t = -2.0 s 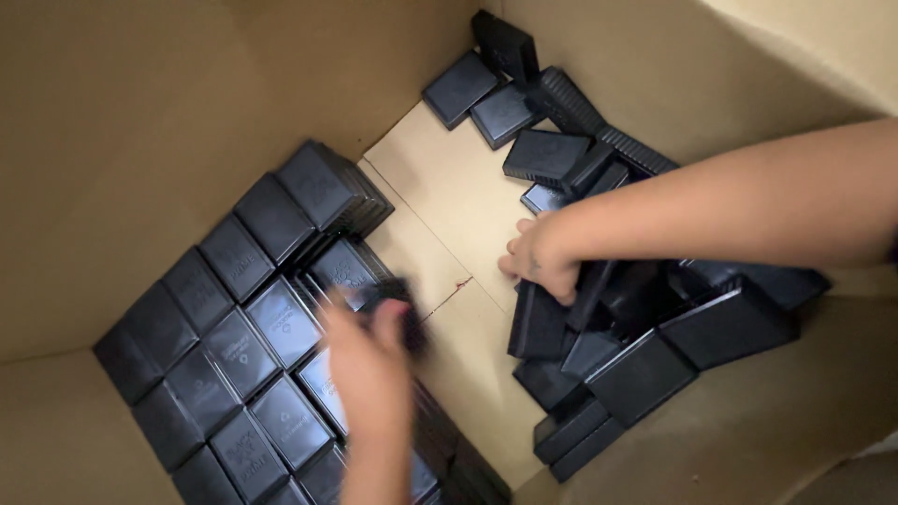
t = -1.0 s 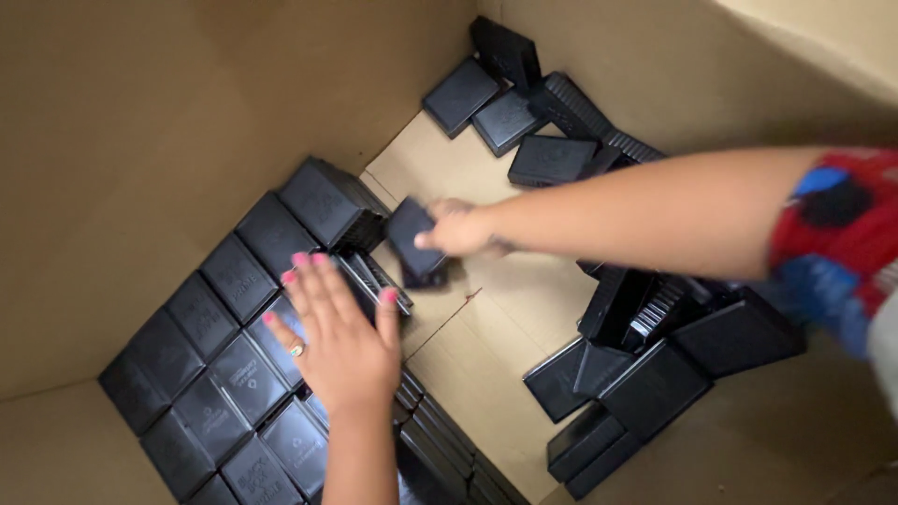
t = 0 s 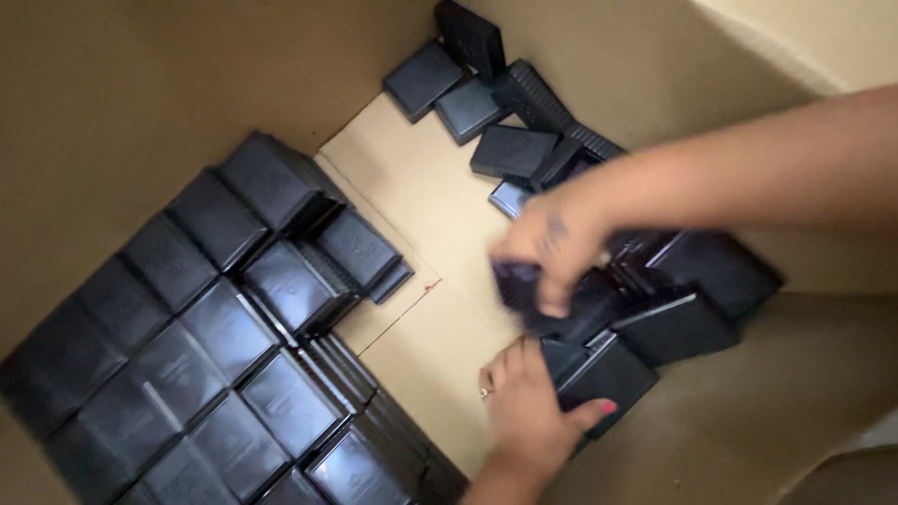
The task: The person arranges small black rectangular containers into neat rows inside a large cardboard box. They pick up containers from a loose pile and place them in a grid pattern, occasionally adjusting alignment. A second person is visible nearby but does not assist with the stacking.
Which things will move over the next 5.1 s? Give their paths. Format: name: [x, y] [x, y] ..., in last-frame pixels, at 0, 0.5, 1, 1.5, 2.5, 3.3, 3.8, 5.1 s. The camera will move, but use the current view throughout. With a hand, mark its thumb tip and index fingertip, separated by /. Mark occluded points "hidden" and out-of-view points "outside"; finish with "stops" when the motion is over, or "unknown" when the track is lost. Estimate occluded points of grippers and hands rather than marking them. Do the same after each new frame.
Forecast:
glossy black containers: [540, 292] [281, 264] [382, 277] [350, 359] hidden hidden hidden hidden
small stack of black containers: [610, 382] [562, 378] [367, 375] [404, 366] [333, 245] [277, 286] stops
small stack of black containers: [514, 151] [514, 151] [514, 151] [514, 151] [514, 151] [514, 151] [482, 184] [406, 355]
left hand: [615, 407]/[524, 323] [577, 424]/[520, 363] [391, 387]/[334, 350] [337, 373]/[361, 349] [348, 307]/[246, 235] [357, 478]/[257, 404] [346, 481]/[260, 411] [349, 475]/[260, 403]
right hand: [565, 313]/[526, 278] [274, 262]/[278, 246] [393, 278]/[370, 230] [426, 405]/[376, 324] [308, 248]/[341, 234] [393, 211]/[398, 172] [532, 219]/[466, 156] [419, 371]/[401, 298]

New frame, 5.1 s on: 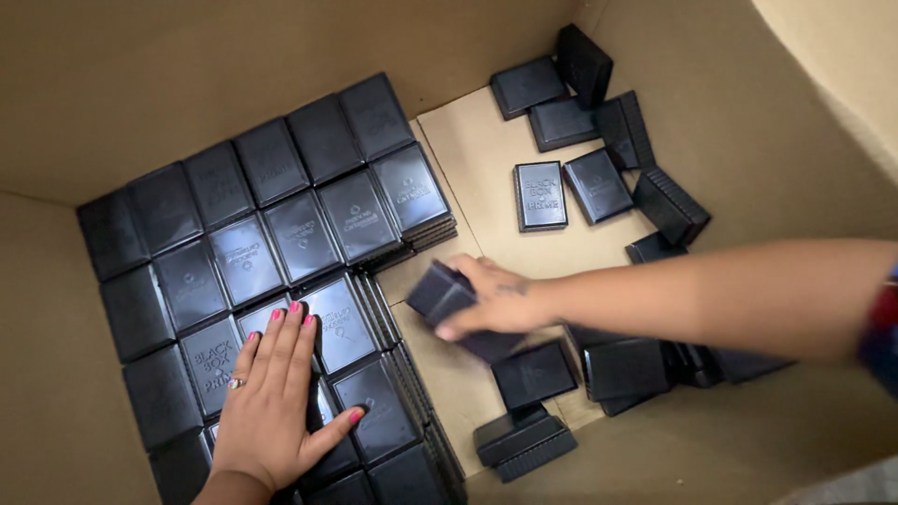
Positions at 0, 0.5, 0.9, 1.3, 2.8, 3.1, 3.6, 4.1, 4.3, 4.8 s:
small stack of black containers: [456, 309] [403, 300] stops
black embossed container: [540, 194] [540, 194] [540, 194] [552, 259] [451, 277] [451, 277] [451, 277] [451, 277] [451, 277] hidden
small stack of black containers: [620, 340] [620, 340] [620, 340] [620, 340] [620, 340] [620, 340] [620, 340] [589, 342] [584, 340] [446, 275]
right hand: [445, 337]/[442, 272] [403, 292]/[422, 289] [482, 265]/[468, 251] [560, 286]/[497, 242] [492, 332]/[512, 321] [482, 399]/[462, 370] [531, 304]/[543, 305] [631, 367]/[590, 311] [608, 351]/[577, 318] [470, 265]/[512, 270]

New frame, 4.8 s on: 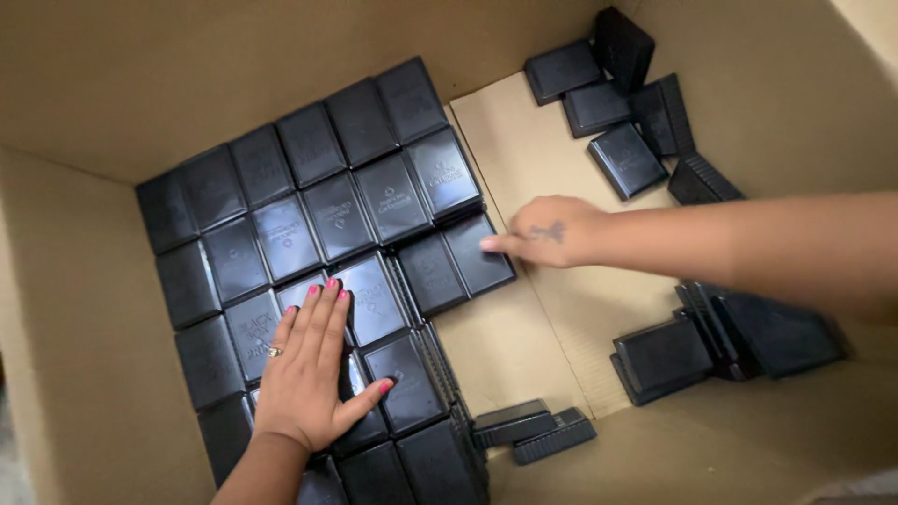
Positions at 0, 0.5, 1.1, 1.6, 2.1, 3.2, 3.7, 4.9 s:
small stack of black containers: [662, 359] [658, 377] [426, 270] [430, 270] [430, 270] hidden hidden hidden
bunch of ribbed black containers: [533, 429] [533, 429] [533, 429] [513, 419] [545, 255] [499, 244] [487, 248] [487, 248]
pair of black containers: [579, 90] [579, 90] [579, 90] [579, 90] [579, 90] [563, 114] [569, 116] [527, 153]
left hand: [389, 380]/[339, 290] [391, 378]/[341, 290] [390, 379]/[340, 289] [391, 376]/[342, 290] [390, 379]/[341, 291] [493, 298]/[478, 185] stops
right hand: [498, 252]/[540, 258] [708, 395]/[661, 351] [457, 292]/[486, 294] [574, 421]/[484, 381] [563, 253]/[544, 257] [594, 182]/[544, 93] [605, 186]/[543, 104] [555, 181]/[515, 132]

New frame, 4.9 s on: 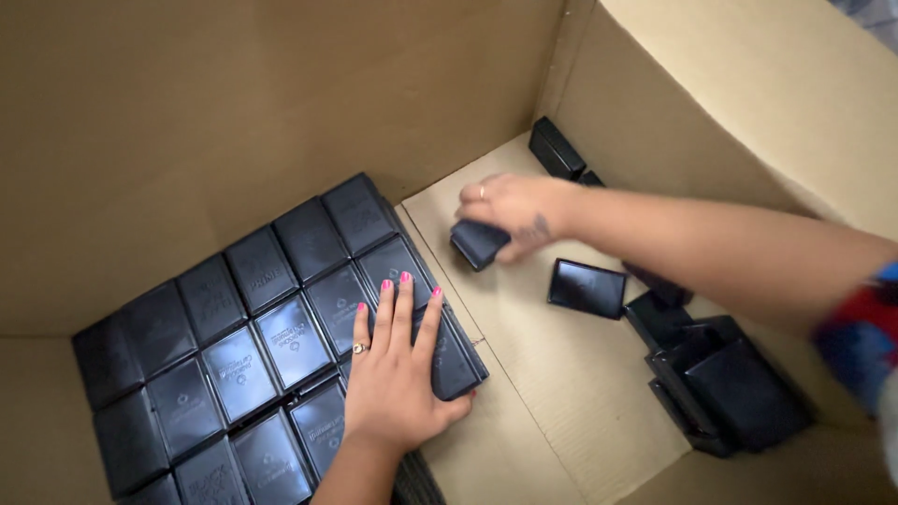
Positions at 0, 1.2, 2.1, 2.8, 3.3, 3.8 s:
pair of black containers: [480, 241] outside hidden hidden hidden hidden
black rectangular container: [586, 288] [586, 288] [586, 288] [586, 288] [586, 288] [533, 423]
small stack of black containers: hidden hidden [679, 391] [654, 383] [507, 477] [505, 481]
black rectangular container: hidden [646, 332] [640, 336] [591, 349] [555, 358] [539, 419]
left hand: [468, 394]/[436, 281] [479, 364]/[441, 285] [518, 373]/[444, 288] [678, 395]/[636, 372] [496, 473]/[497, 465] [492, 486]/[485, 467]
right hand: [511, 263]/[465, 223] outside [620, 360]/[593, 317] [663, 325]/[620, 305] [562, 357]/[538, 317] [556, 427]/[532, 360]

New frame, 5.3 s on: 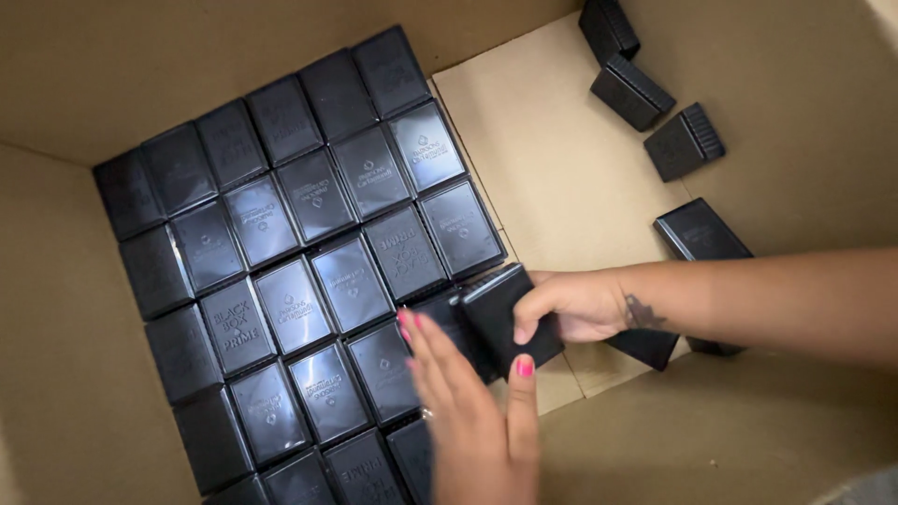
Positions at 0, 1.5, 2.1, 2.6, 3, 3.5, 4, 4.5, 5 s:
black rectangular container: [645, 345] [589, 361] [500, 309] [502, 310] [502, 310] [502, 310] hidden hidden hidden
small stack of black containers: [700, 233] [700, 233] [700, 233] [717, 293] [687, 313] [596, 309] [514, 330] stops
black ribbed container: [716, 345] [716, 345] [716, 345] [716, 345] [716, 345] [716, 345] [716, 345] [695, 332] [555, 388]
left hand: [524, 362]/[424, 321] [489, 374]/[440, 278] [482, 371]/[441, 276] [482, 378]/[441, 280] [484, 379]/[441, 278] [483, 378]/[442, 276] [497, 372]/[442, 274] [486, 372]/[443, 274] [503, 367]/[440, 274]
right hand: [527, 333]/[488, 320] [613, 389]/[592, 324] [545, 333]/[561, 309] [714, 311]/[663, 272] [724, 302]/[672, 275] [591, 331]/[592, 311] [573, 334]/[555, 277] [720, 339]/[708, 323] [554, 355]/[555, 360]

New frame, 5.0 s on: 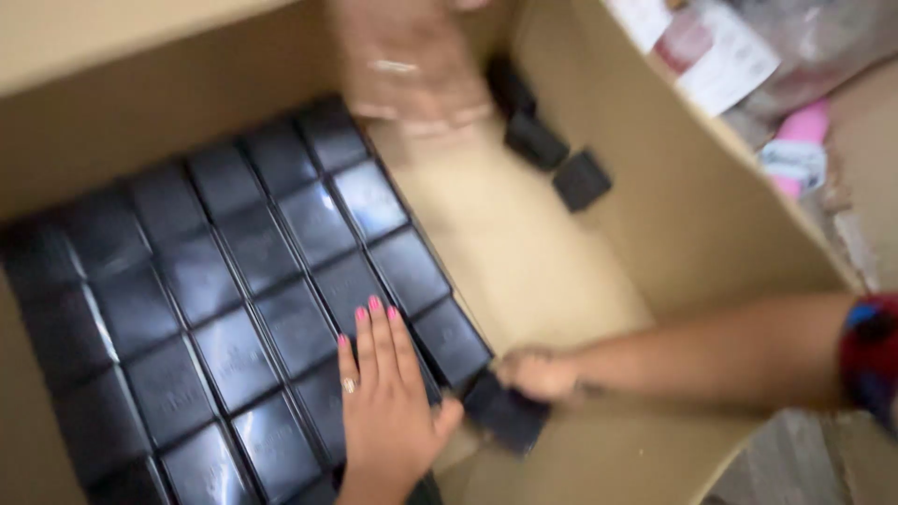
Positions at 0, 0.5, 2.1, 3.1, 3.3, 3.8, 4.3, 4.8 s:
bunch of three black containers: [536, 140] [536, 140] [514, 95] [518, 461] [465, 461] [530, 434] hidden hidden
left hand: [455, 395]/[387, 310] [370, 305]/[365, 301] [431, 276]/[432, 253] [477, 335]/[438, 264] [478, 361]/[446, 292] [471, 379]/[448, 302] [469, 380]/[427, 298] [399, 350]/[339, 280]

